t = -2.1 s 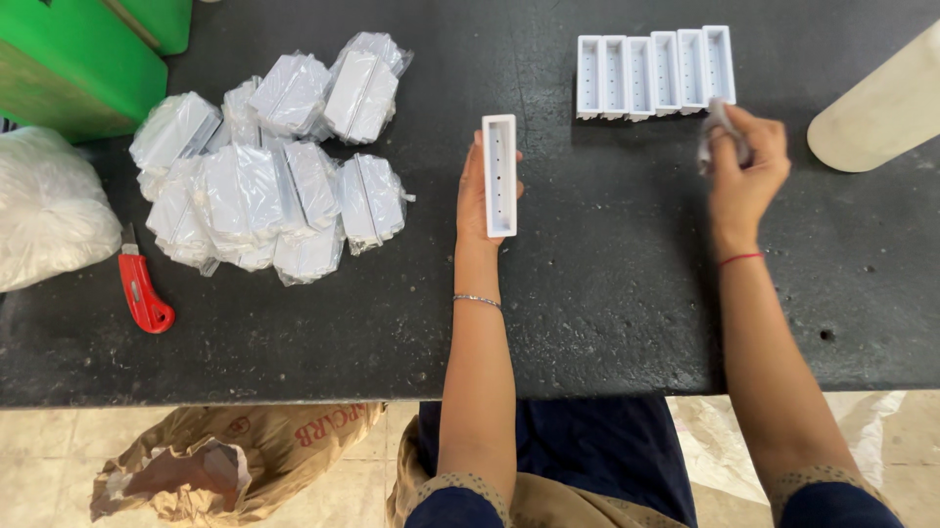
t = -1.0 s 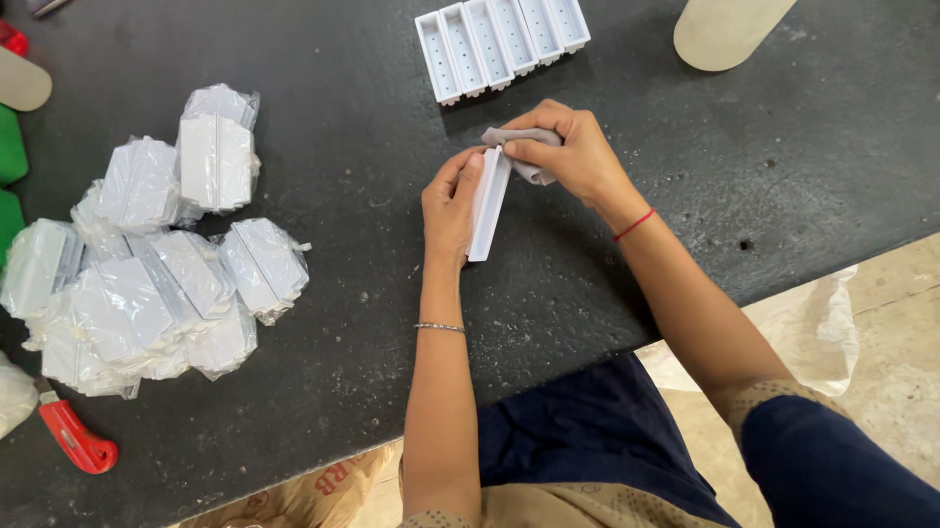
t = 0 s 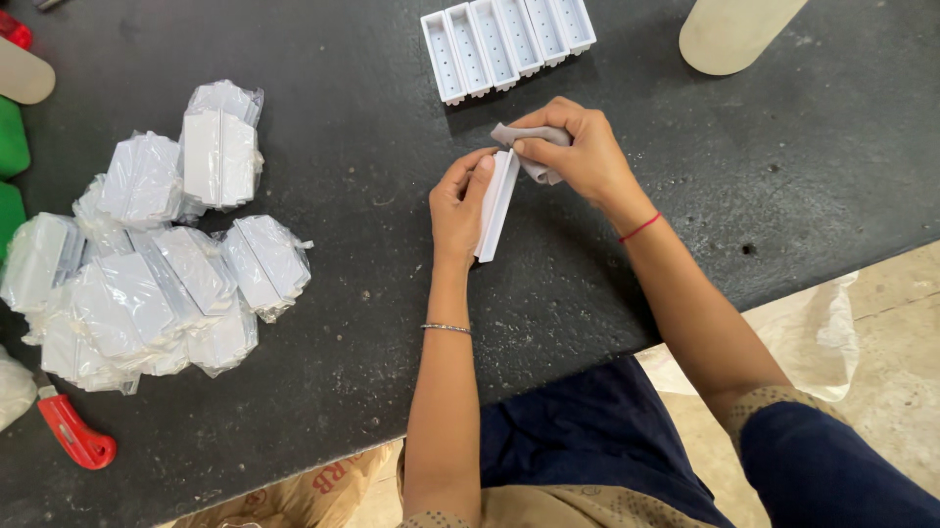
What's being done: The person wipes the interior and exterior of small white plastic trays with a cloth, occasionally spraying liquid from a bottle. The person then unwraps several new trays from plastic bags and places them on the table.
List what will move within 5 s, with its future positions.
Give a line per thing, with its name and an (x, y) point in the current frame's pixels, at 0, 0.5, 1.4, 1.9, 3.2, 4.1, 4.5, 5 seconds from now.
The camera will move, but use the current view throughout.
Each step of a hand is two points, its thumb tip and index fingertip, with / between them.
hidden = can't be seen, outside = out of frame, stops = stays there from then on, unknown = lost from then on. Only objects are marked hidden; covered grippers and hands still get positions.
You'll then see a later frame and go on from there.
white plastic tray: (496, 205) (493, 204) (495, 204) (457, 196) (422, 180) stops
grey cloth: (532, 148) (528, 150) (536, 153) (571, 120) (575, 114) (537, 140) (471, 199) (444, 219)
left hand: (486, 160)/(495, 153) (479, 157)/(488, 149) (486, 161)/(493, 153) (428, 158)/(462, 152) (381, 158)/(402, 143) (379, 160)/(404, 145) stops
right hand: (521, 146)/(514, 133) (516, 150)/(513, 134) (523, 152)/(516, 138) (563, 115)/(564, 100) (566, 112)/(563, 97) (527, 138)/(527, 127) (461, 202)/(454, 178) (459, 239)/(428, 221)

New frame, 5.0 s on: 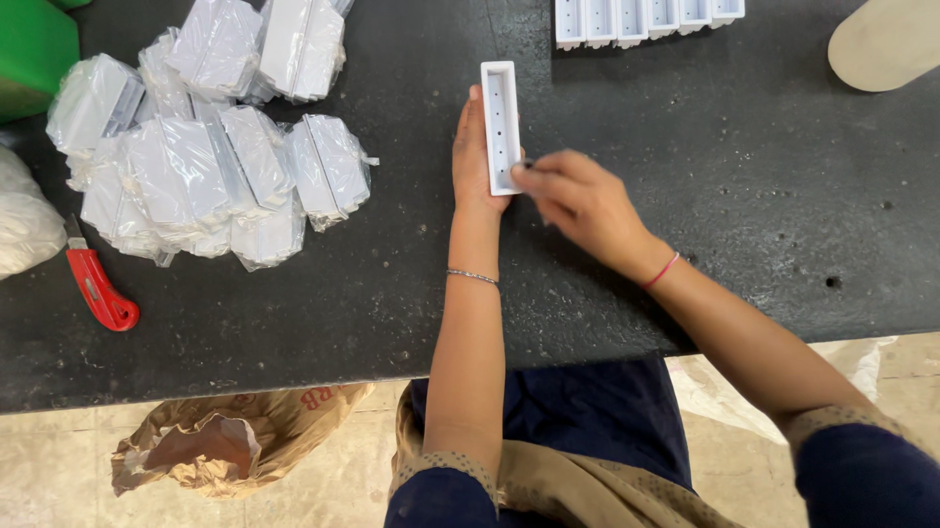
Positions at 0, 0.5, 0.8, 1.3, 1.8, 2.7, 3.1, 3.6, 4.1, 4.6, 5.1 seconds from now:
white plastic tray: (501, 128) (486, 125) (498, 126) (496, 121) (497, 122) (491, 127) (451, 122) (457, 112) (460, 119) (454, 120) (452, 122)
grey cloth: (533, 176) (504, 174) (514, 164) (504, 161) (498, 173) (496, 146) (522, 184) (734, 39) (732, 48) stops
left hand: (472, 94)/(499, 93) (456, 94)/(484, 95) (469, 97)/(491, 89) (463, 94)/(484, 83) (461, 94)/(483, 84) (458, 93)/(487, 86) (407, 90)/(445, 80) (414, 80)/(442, 53) (417, 88)/(439, 61) (411, 88)/(446, 67) (412, 90)/(448, 73)
right hand: (540, 201)/(518, 174) (524, 201)/(499, 177) (530, 187)/(501, 164) (527, 201)/(493, 170) (518, 203)/(484, 176) (516, 176)/(481, 149) (551, 199)/(519, 183) (736, 38)/outside (735, 40)/(742, 4) stops

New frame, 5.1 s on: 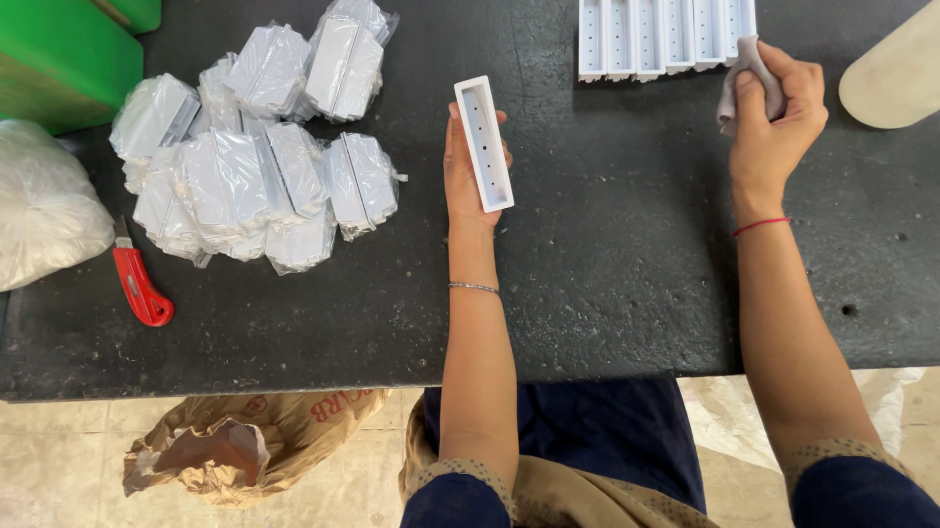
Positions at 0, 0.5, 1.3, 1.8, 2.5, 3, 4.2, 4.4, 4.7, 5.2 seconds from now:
white plastic tray: (483, 144) (484, 142) (495, 140) (497, 137) (492, 138) (495, 141) (524, 156) (533, 153) (550, 153) (586, 40)
grey cloth: (749, 84) (750, 84) (753, 87) (753, 87) (753, 89) (753, 90) (805, 81) (844, 77) (878, 80) (892, 72)
left hand: (449, 114)/(482, 99) (452, 112)/(484, 99) (461, 110)/(486, 95) (459, 114)/(474, 95) (460, 112)/(482, 92) (452, 112)/(485, 93) (516, 123)/(509, 114) (526, 117)/(517, 106) (563, 202)/(525, 152) (597, 83)/(571, 43)
right hand: (748, 80)/(756, 48) (752, 80)/(760, 50) (754, 83)/(763, 51) (756, 82)/(763, 53) (757, 83)/(764, 53) (756, 85)/(764, 55) (795, 75)/(813, 48) (831, 70)/(849, 47) (869, 65)/(884, 42) (881, 65)/(894, 42)

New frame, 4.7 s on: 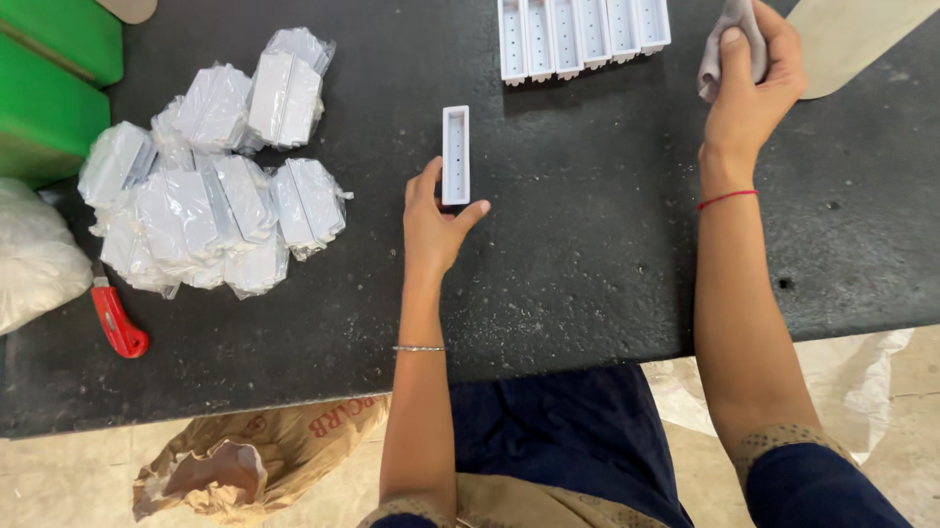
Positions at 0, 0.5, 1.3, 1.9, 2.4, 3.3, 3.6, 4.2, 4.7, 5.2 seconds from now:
white plastic tray: (455, 154) (484, 44) (465, 43) stops
grey cloth: (731, 48) (745, 39) (697, 53) (644, 93) (656, 89) (676, 77) stops
clear plastic bag: (310, 205) (310, 205) (317, 192) (385, 216) (435, 199) (471, 164) (502, 174) (495, 152) (498, 155) (498, 159)
white plastic tray: hidden hidden hidden hidden (447, 206) (473, 160) (496, 172) (486, 144) (490, 148) (488, 159)
white plastic tray: hidden hidden hidden hidden (415, 200) (452, 171) (488, 181) hidden hidden hidden
left hand: (479, 199)/(437, 156) (505, 82)/(474, 48) (354, 179)/(290, 168) (409, 243)/(347, 200) (446, 191)/(412, 161) (430, 146)/(453, 136) (480, 162)/(441, 123) (477, 164)/(473, 147) (472, 159)/(471, 151) (472, 160)/(456, 131)
right hand: (734, 34)/(743, 10) (747, 33)/(757, 9) (701, 29)/(697, 34) (648, 88)/(659, 61) (659, 82)/(668, 57) (486, 158)/(484, 144) (510, 142)/(514, 143) (515, 138)/(515, 146) (510, 163)/(501, 149) (509, 167)/(508, 161)

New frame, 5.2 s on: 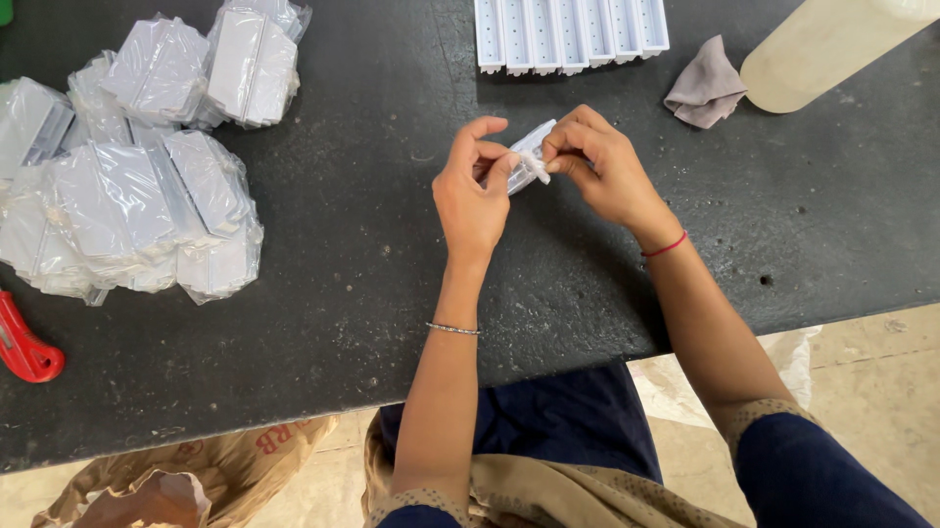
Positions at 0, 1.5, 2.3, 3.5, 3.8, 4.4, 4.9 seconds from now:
clear plastic bag: (529, 155) (530, 170) (536, 165) (532, 170) (535, 155) (499, 178) (474, 190)
white plastic tray: (529, 155) (527, 182) (535, 179) (533, 182) (540, 177) (487, 206) (471, 220)
white plastic tray: hidden (521, 191) hidden (532, 195) (519, 203) (489, 222) (475, 233)
left hand: (512, 155)/(499, 123) (519, 141)/(518, 141) (541, 174)/(525, 171) (500, 142)/(490, 138) (526, 166)/(539, 146) (464, 176)/(456, 173) (439, 189)/(430, 185)
right hand: (548, 164)/(550, 158) (560, 140)/(566, 129) (556, 155)/(563, 149) (581, 145)/(589, 136) (570, 142)/(582, 129) (585, 154)/(563, 146) (496, 222)/(464, 162)

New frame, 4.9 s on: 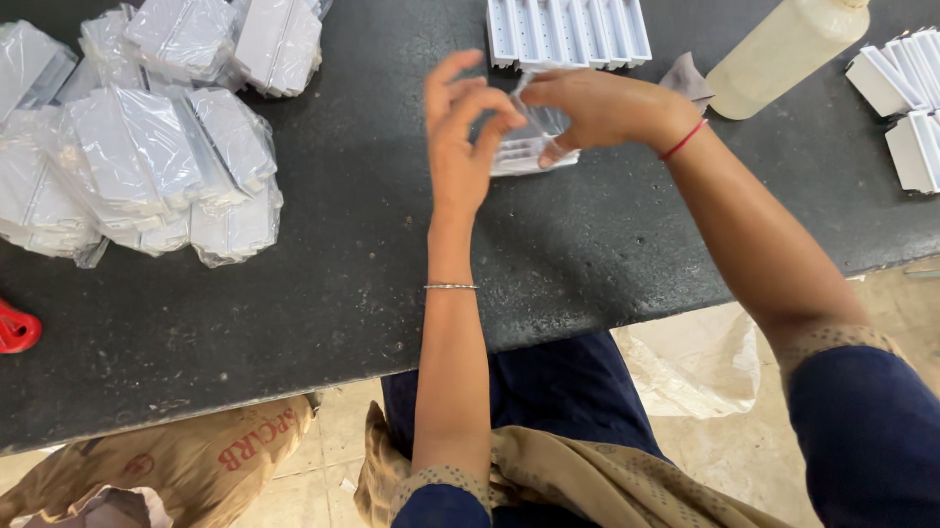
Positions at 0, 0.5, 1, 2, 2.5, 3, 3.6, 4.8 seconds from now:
clear plastic bag: (535, 125) (531, 105) (501, 122) (520, 120) (445, 103) (481, 111) (543, 125) (440, 152)
white plastic tray: (532, 151) (525, 114) (489, 129) (518, 120) (584, 110) (600, 144) (639, 144) (639, 144)
white plastic tray: (532, 166) (490, 123) (462, 136) (485, 117) (399, 117) (446, 119) (505, 125) (539, 154)
left hand: (517, 112)/(503, 112) (451, 98)/(475, 79) (438, 93)/(455, 100) (490, 97)/(479, 100) (373, 97)/(389, 113) (415, 106)/(434, 106) (480, 102)/(478, 110) (358, 118)/(371, 125)
right hand: (544, 162)/(517, 107) (563, 79)/(536, 57) (552, 110)/(540, 99) (524, 139)/(519, 131) (598, 110)/(591, 105) (628, 128)/(622, 137) (535, 123)/(524, 97) (549, 159)/(559, 126)

